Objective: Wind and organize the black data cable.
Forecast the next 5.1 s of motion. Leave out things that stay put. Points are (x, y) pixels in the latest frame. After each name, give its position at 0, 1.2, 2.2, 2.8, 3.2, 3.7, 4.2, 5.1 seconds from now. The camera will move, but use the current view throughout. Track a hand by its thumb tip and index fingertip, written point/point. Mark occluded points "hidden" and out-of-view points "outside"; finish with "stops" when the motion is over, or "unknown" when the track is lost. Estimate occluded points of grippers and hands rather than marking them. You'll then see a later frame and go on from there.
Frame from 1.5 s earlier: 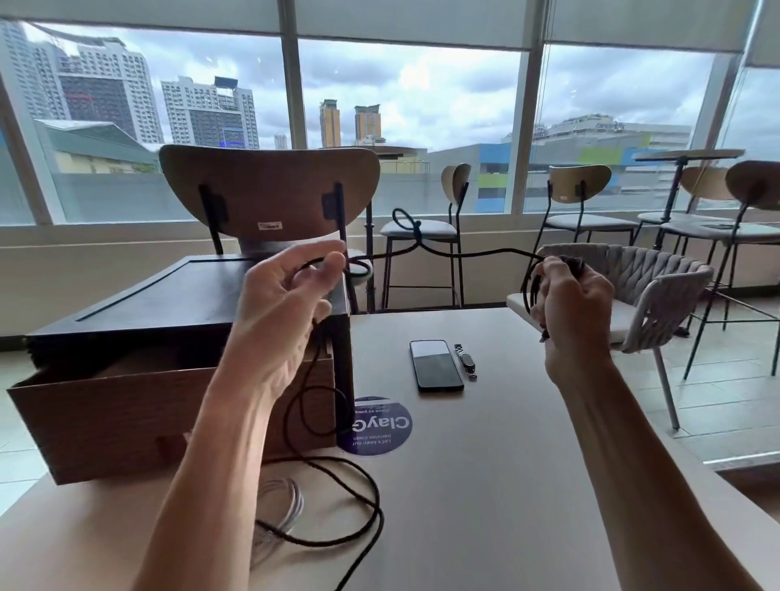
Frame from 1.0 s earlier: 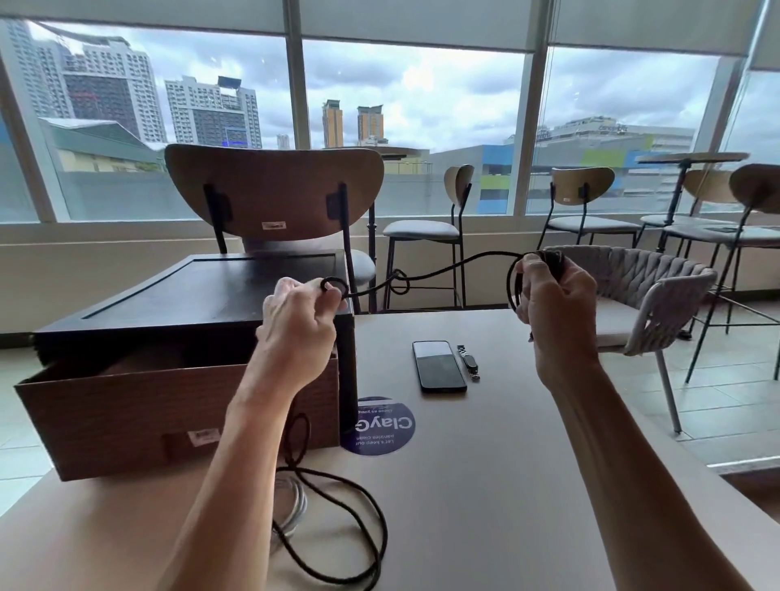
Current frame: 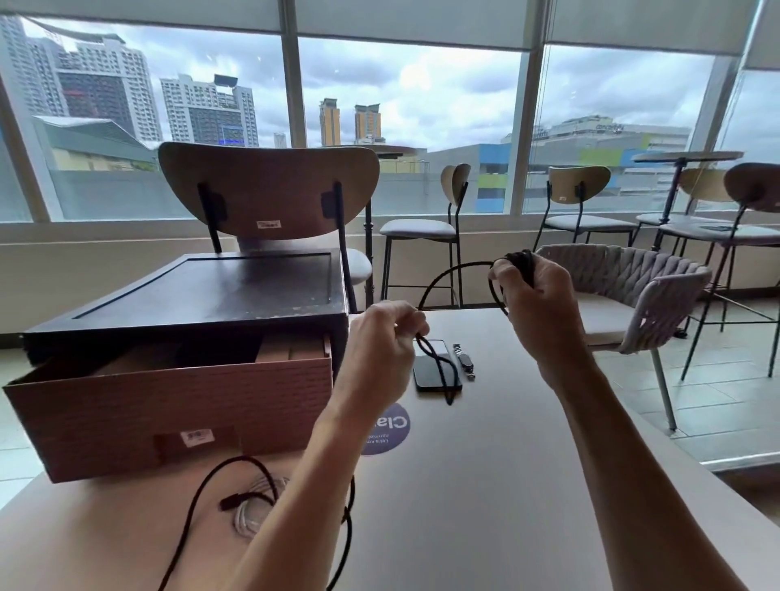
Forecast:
black data cable: (434, 353) (436, 284) (422, 270) (449, 321) (412, 264) (442, 288) (433, 345) (470, 315)
left hand: (420, 314)/(427, 332) (328, 297)/(344, 311) (346, 233)/(363, 245) (434, 375)/(442, 385) (404, 306)/(404, 315) (349, 296)/(364, 307) (363, 328)/(367, 319) (424, 362)/(442, 377)
right hand: (498, 262)/(500, 289) (510, 264)/(527, 279) (498, 255)/(503, 265) (530, 256)/(542, 271) (532, 253)/(535, 266) (546, 245)/(546, 262) (482, 278)/(494, 299) (532, 261)/(488, 260)

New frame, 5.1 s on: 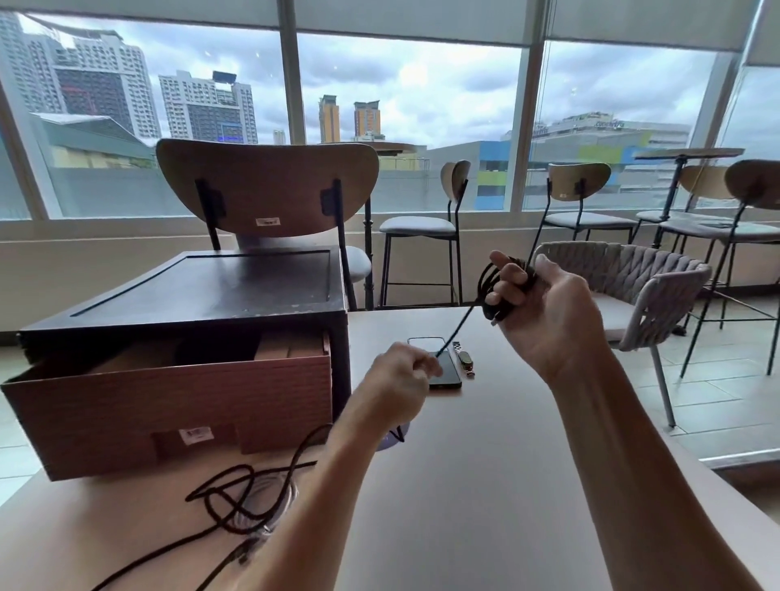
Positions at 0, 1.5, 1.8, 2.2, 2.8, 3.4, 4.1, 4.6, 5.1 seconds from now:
black data cable: (469, 312) (432, 285) (442, 286) (458, 285) (426, 296) (438, 313) (413, 285) (418, 305) (413, 315)
left hand: (424, 360)/(441, 374) (390, 290)/(405, 314) (426, 304)/(424, 319) (419, 361)/(427, 358) (425, 312)/(439, 333) (416, 366)/(426, 359) (259, 266)/(265, 245) (295, 247)/(328, 278) (338, 251)/(343, 276)
right hand: (533, 258)/(488, 257) (471, 260)/(422, 264) (481, 258)/(447, 253) (527, 266)/(516, 254) (426, 277)/(407, 285) (448, 273)/(448, 277) (543, 274)/(562, 286) (539, 264)/(557, 265) (514, 269)/(528, 266)

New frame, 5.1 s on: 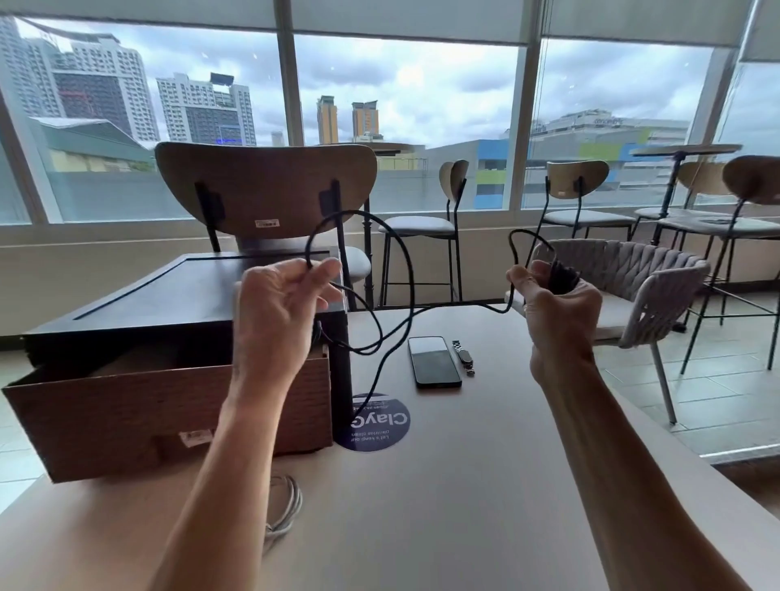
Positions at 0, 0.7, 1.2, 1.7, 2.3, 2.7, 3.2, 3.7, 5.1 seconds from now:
black data cable: (412, 314) (451, 353) (488, 294) (470, 299) (468, 309) (448, 339) (439, 321) (486, 322) (442, 283)
left hand: (336, 252)/(342, 277) (414, 297)/(409, 300) (484, 323)/(480, 364) (355, 359)/(361, 351) (424, 363)/(408, 392) (414, 348)/(416, 368) (395, 414)/(386, 400) (440, 380)/(443, 388) (399, 347)/(399, 353)
right hand: (512, 267)/(525, 265) (501, 255)/(487, 256) (479, 260)/(489, 260) (515, 264)/(483, 263) (471, 280)/(458, 280) (445, 310)/(425, 316) (467, 289)/(447, 291) (496, 280)/(494, 280) (481, 246)/(479, 254)

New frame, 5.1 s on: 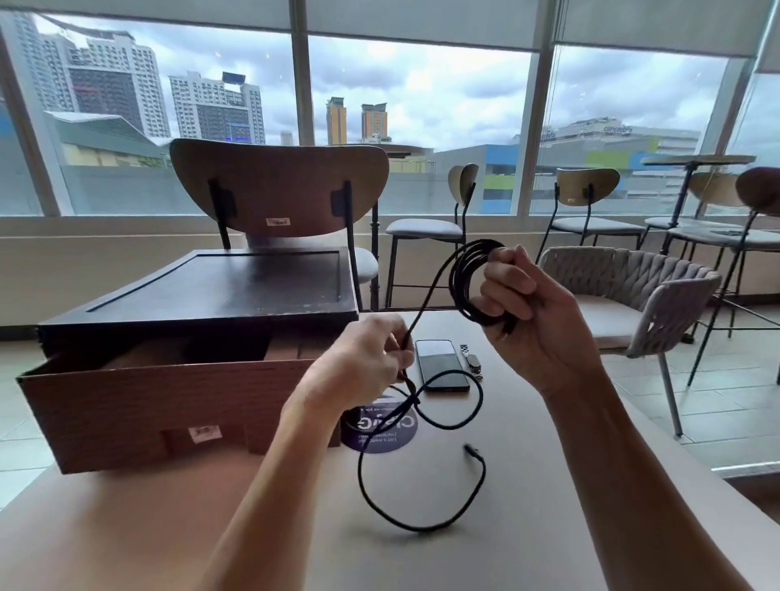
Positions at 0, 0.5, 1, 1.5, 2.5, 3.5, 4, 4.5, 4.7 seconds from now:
black data cable: (458, 286) (447, 361) (396, 366) (408, 338) (443, 371) (425, 382) (441, 372) (446, 370) (483, 346)
left hand: (412, 350)/(411, 355) (402, 293)/(409, 320) (310, 237)/(326, 240) (256, 233)/(253, 223) (423, 338)/(428, 348) unknown
right hand: (499, 251)/(498, 258) (522, 255)/(500, 269) (459, 295)/(462, 319) (474, 300)/(474, 327) (497, 286)/(501, 308) (548, 305)/(542, 305) (518, 283)/(522, 289) (507, 270)/(506, 276) (521, 277)/(522, 281)

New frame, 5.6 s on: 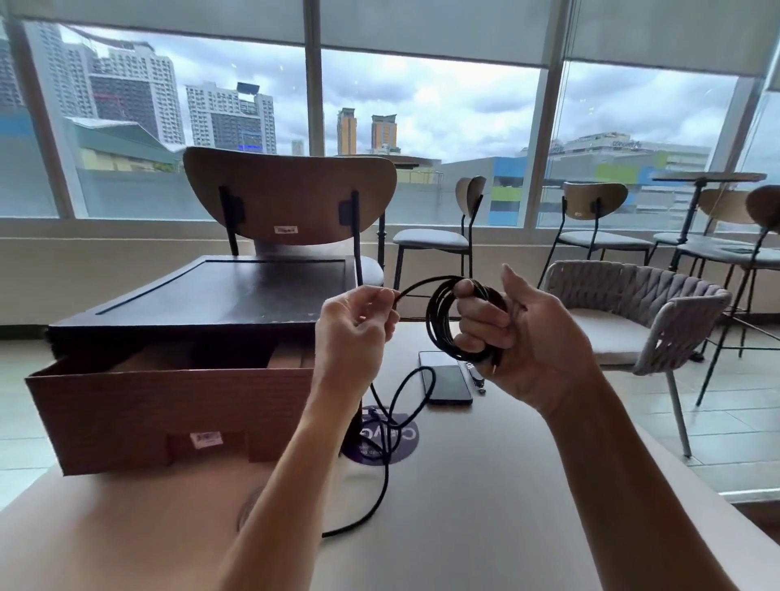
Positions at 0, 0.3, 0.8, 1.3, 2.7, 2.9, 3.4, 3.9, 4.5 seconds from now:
black data cable: (439, 319) (454, 293) (467, 317) (423, 392) (472, 324) (464, 320) (434, 320) (406, 290) (471, 295)
left hand: (385, 293)/(401, 301) (416, 340)/(425, 355) (454, 379)/(465, 365) (306, 271)/(344, 275) (412, 302)/(412, 278) (457, 295)/(443, 254) (396, 294)/(401, 298) (387, 303)/(391, 312) (418, 343)/(421, 337)
right hand: (492, 268)/(464, 290) (489, 261)/(464, 252) (478, 283)/(463, 280) (438, 310)/(437, 314) (486, 298)/(485, 312) (476, 295)/(471, 309) (424, 326)/(435, 348) (509, 298)/(517, 315) (480, 271)/(471, 288)

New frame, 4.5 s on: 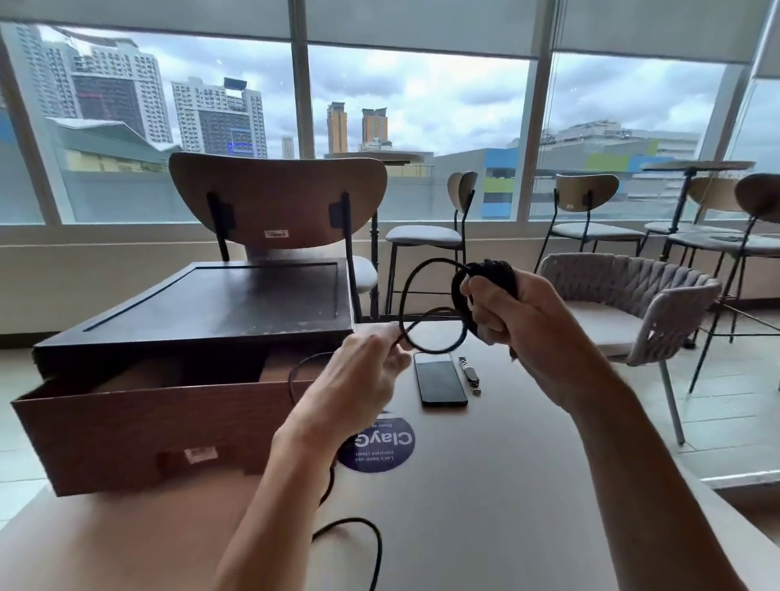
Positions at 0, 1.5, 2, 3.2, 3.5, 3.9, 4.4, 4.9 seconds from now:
black data cable: (463, 305) (484, 306) (492, 326) (455, 343) (422, 352) (422, 352) (491, 309) (507, 306)
left hand: (411, 353)/(414, 347) (397, 396)/(400, 396) (428, 338)/(422, 355) (444, 343)/(439, 347) (400, 329)/(391, 331) (382, 299)/(376, 314) (403, 346)/(401, 358) (437, 336)/(430, 359)
right hand: (471, 281)/(463, 298) (506, 270)/(506, 266) (501, 289)/(497, 291) (437, 321)/(428, 352) (430, 329)/(448, 368) (442, 322)/(429, 346) (522, 274)/(502, 263) (542, 272)/(512, 260)

